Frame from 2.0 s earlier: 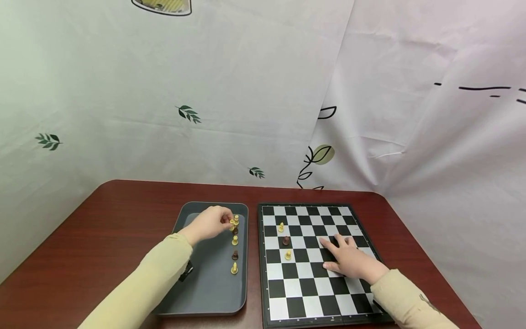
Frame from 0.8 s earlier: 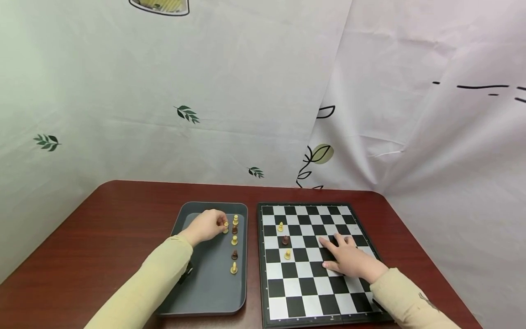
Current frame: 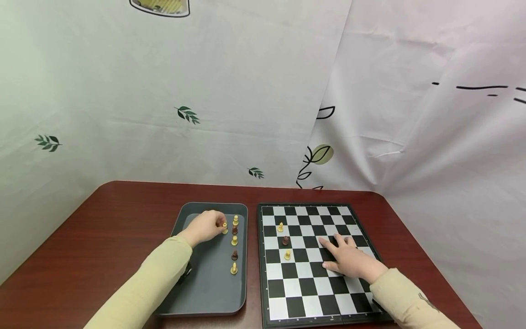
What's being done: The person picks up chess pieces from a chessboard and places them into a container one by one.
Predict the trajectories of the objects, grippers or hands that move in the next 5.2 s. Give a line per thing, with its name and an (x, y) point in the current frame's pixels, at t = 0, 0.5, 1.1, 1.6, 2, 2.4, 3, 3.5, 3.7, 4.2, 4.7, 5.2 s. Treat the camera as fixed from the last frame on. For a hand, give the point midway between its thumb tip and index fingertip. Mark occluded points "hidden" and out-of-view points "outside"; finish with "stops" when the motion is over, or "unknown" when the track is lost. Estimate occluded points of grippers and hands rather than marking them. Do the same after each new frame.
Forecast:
left hand: (219, 230) (219, 230) (221, 227) (229, 228) (240, 232) (249, 236) (266, 243) (282, 250) (287, 251) (286, 254) stops

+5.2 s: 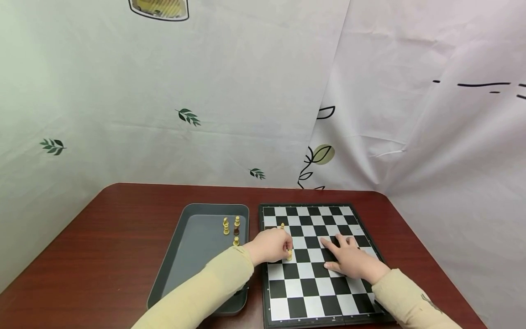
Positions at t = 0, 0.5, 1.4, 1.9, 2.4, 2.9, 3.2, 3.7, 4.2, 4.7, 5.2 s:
light yellow chess piece: (289, 255) (288, 255) (284, 244) (273, 243) (255, 239) (234, 235) (230, 238) (226, 240) stops
left hand: (284, 256) (284, 257) (279, 247) (270, 246) (250, 242) (229, 240) (224, 241) (221, 244) (221, 246) (219, 246) (221, 241)

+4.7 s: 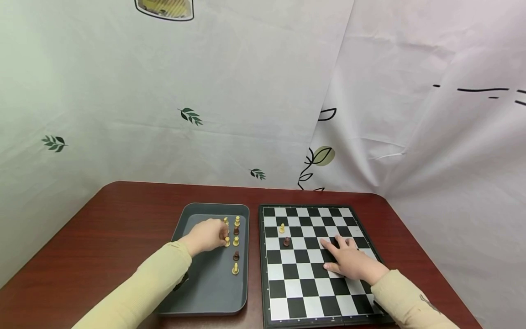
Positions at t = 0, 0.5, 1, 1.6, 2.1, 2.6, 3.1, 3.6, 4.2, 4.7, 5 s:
left hand: (219, 245) (221, 241) (234, 237) (266, 230) (289, 231) (286, 237) (285, 242) (284, 243) (284, 243) (286, 241) (289, 240)

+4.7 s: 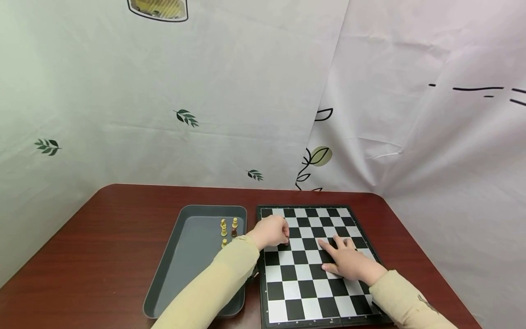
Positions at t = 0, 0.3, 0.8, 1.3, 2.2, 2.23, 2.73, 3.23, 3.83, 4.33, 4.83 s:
dark brown chess piece: (286, 243) (289, 241) (291, 240) (287, 242) (262, 243) (261, 242) (237, 242) (227, 246) (225, 252) (225, 256) (225, 257)
left hand: (284, 243) (287, 241) (288, 241) (285, 244) (259, 243) (257, 243) (233, 243) (223, 250) (221, 255) (219, 259) (220, 260)

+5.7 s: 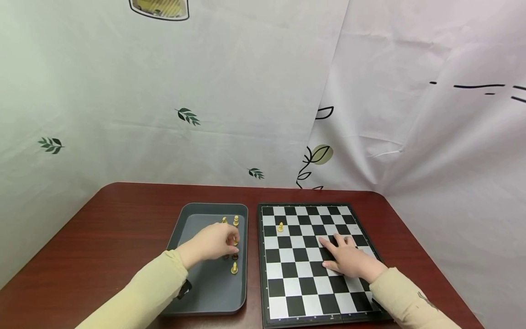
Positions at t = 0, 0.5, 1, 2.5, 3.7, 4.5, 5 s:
left hand: (233, 251) (245, 248) (261, 241) (278, 227) (276, 228) (276, 227) (269, 222)

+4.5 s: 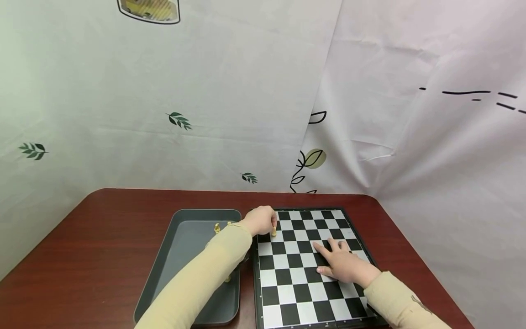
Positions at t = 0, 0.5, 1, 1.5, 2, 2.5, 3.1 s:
light yellow chess pawn: (274, 231) (267, 226) (256, 225) (246, 233) (231, 248) (219, 263) hidden
left hand: (270, 233) (263, 228) (253, 227) (241, 234) (225, 250) (214, 264) unknown

